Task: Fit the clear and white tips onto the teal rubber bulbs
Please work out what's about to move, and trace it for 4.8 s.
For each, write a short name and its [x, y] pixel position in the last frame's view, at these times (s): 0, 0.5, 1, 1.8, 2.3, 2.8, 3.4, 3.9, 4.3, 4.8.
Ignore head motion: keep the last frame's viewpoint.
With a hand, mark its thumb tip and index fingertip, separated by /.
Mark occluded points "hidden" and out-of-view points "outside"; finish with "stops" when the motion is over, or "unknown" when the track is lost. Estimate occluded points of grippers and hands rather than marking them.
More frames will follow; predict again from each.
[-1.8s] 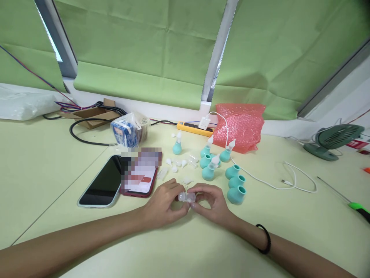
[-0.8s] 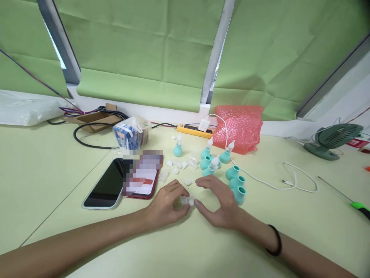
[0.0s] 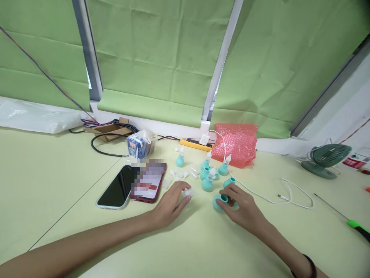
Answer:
clear plastic connector tube: [190, 192] [207, 196] [216, 204] [216, 203] [208, 204] [204, 203] stops
teal rubber bulb: [220, 202] [212, 210] [213, 232] [201, 209] [198, 205] [196, 205] [195, 203] [195, 201] [194, 201] [195, 206]
teal rubber bulb: [233, 201] [233, 201] [233, 201] [233, 201] [233, 201] [233, 201] [225, 197] [222, 191] [217, 186] [218, 184]
left hand: [189, 197]/[192, 189] [210, 197]/[209, 192] [216, 206]/[217, 198] [208, 216]/[204, 211] [202, 209]/[201, 211] [199, 207]/[197, 213] [200, 209]/[197, 213] [199, 204]/[196, 210] [198, 204]/[195, 208] [207, 208]/[207, 206]
right hand: [221, 200]/[220, 197] [208, 206]/[213, 200] [215, 206]/[214, 204] [207, 199]/[211, 204] [203, 201]/[205, 204] [200, 198]/[200, 202] [199, 202]/[197, 202] [196, 193]/[196, 195] [194, 193]/[189, 186] [210, 185]/[193, 184]

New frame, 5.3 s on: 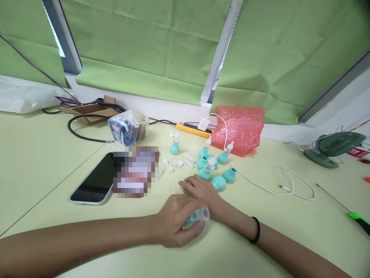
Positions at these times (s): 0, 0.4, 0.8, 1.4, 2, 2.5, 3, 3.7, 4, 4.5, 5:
clear plastic connector tube: [201, 215] [197, 204] [199, 203] [196, 196] [196, 197] [196, 197] [259, 185] [249, 157] [250, 155] [242, 157] [240, 156]
teal rubber bulb: [188, 221] [188, 210] [188, 208] [186, 203] [187, 204] [186, 204] [249, 198] [243, 164] [244, 161] [237, 164] [233, 163]
white pointed tip: [195, 179] [210, 175] [210, 203] [205, 194] [203, 196] [205, 196] [265, 180] [253, 154] [253, 151] [245, 154] [243, 152]
left hand: [201, 223]/[208, 215] [201, 211]/[201, 205] [204, 211]/[204, 204] [202, 203]/[201, 201] [202, 204]/[203, 201] [203, 205]/[203, 202] [199, 206]/[209, 205] [198, 216]/[200, 218] [199, 217]/[200, 218] [197, 217]/[201, 214] [194, 213]/[200, 210]
right hand: [187, 191]/[181, 188] [213, 181]/[205, 169] [215, 208]/[207, 207] [211, 199]/[202, 196] [208, 199]/[200, 199] [209, 202]/[199, 197] [267, 179]/[266, 185] [254, 151]/[255, 153] [254, 148]/[256, 152] [245, 149]/[247, 154] [244, 146]/[246, 147]

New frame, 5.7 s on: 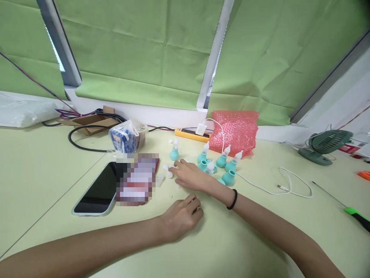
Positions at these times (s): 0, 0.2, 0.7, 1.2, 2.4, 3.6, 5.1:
clear plastic connector tube: [192, 175] [193, 177] [195, 184] [205, 190] [203, 194] [202, 199] [202, 200]
white pointed tip: [182, 174] [183, 176] [183, 182] hidden [187, 178] stops
left hand: [194, 209]/[197, 215] [190, 207]/[199, 212] [191, 203]/[200, 205] [194, 193]/[198, 193] [195, 194]/[199, 199] [200, 200]/[206, 198] [199, 207]/[202, 205]
right hand: [179, 176]/[171, 171] [175, 171]/[172, 169] [202, 184]/[198, 185] [211, 188]/[208, 183] [204, 197]/[204, 193] [204, 199]/[204, 199] [204, 206]/[201, 200]

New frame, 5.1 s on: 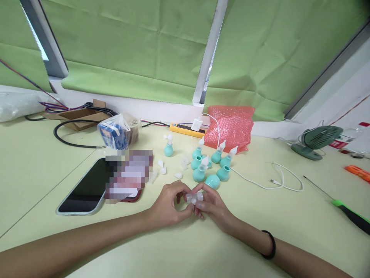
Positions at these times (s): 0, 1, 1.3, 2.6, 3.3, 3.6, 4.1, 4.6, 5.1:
teal rubber bulb: [212, 181] [212, 181] [212, 181] [214, 191] [211, 194] [209, 197] [210, 204] stops
clear plastic connector tube: [195, 198] [196, 200] [196, 200] [194, 193] [194, 193] [193, 196] [198, 206] [195, 202] [193, 202]
left hand: [191, 204]/[194, 202] [193, 195]/[191, 211] [196, 195]/[189, 209] [196, 196]/[195, 192] [197, 198]/[198, 192] [196, 200]/[198, 195] [196, 214]/[206, 206] [193, 209]/[202, 196] [177, 176]/[180, 167]
right hand: [196, 204]/[193, 197] [194, 204]/[192, 199] [194, 204]/[192, 198] [221, 194]/[216, 190] [210, 196]/[203, 191] [206, 199]/[199, 195] [207, 215]/[204, 212] [197, 210]/[197, 208] [194, 211]/[193, 206]

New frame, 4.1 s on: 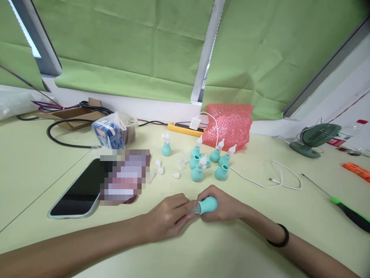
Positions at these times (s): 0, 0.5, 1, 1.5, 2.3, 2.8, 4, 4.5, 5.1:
clear plastic connector tube: [196, 208] [192, 203] [191, 203] [191, 203] [191, 195] [190, 195] [189, 198] [190, 199] [191, 194]
white pointed tip: [176, 175] [176, 175] [176, 175] [176, 180] [180, 187] [181, 191] [180, 196] [182, 197] [182, 187]
left hand: [193, 216]/[204, 207] [190, 211]/[199, 197] [174, 176]/[177, 167] [175, 181]/[176, 177] [182, 197]/[185, 187] [185, 200]/[186, 192] [184, 204]/[184, 202] [185, 205]/[186, 200] [190, 193]/[189, 188]
right hand: [205, 216]/[202, 213] [194, 212]/[194, 210] [191, 212]/[191, 207] [192, 213]/[190, 207] [192, 202]/[191, 203] [191, 202]/[189, 202] [188, 207]/[189, 207] [189, 208]/[192, 211] [196, 198]/[189, 198]

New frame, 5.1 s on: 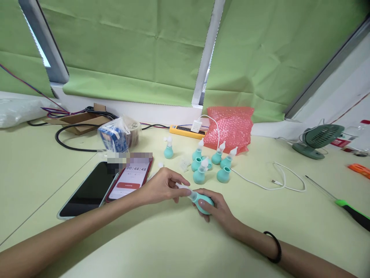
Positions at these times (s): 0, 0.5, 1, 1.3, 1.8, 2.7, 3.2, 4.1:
teal rubber bulb: [205, 204] [208, 201] [209, 203] [197, 189] [161, 149] [154, 136] [154, 151] [158, 152]
clear plastic connector tube: [193, 195] [195, 193] [197, 195] [188, 176] [172, 159] [148, 133] [152, 144] hidden
white pointed tip: [185, 188] [187, 186] [189, 187] [182, 166] [168, 152] [148, 130] [152, 140] [158, 139]
left hand: [192, 194]/[191, 190] [192, 193]/[192, 186] [195, 195]/[197, 187] [187, 169]/[189, 176] [159, 140]/[155, 133] [151, 134]/[151, 129] [154, 141]/[154, 137] [157, 143]/[162, 137]
right hand: [198, 199]/[192, 199] [198, 201]/[196, 193] [201, 204]/[200, 194] [200, 208]/[201, 184] [198, 204]/[196, 191] [198, 205]/[194, 195] [198, 204]/[195, 196] [193, 215]/[186, 196]

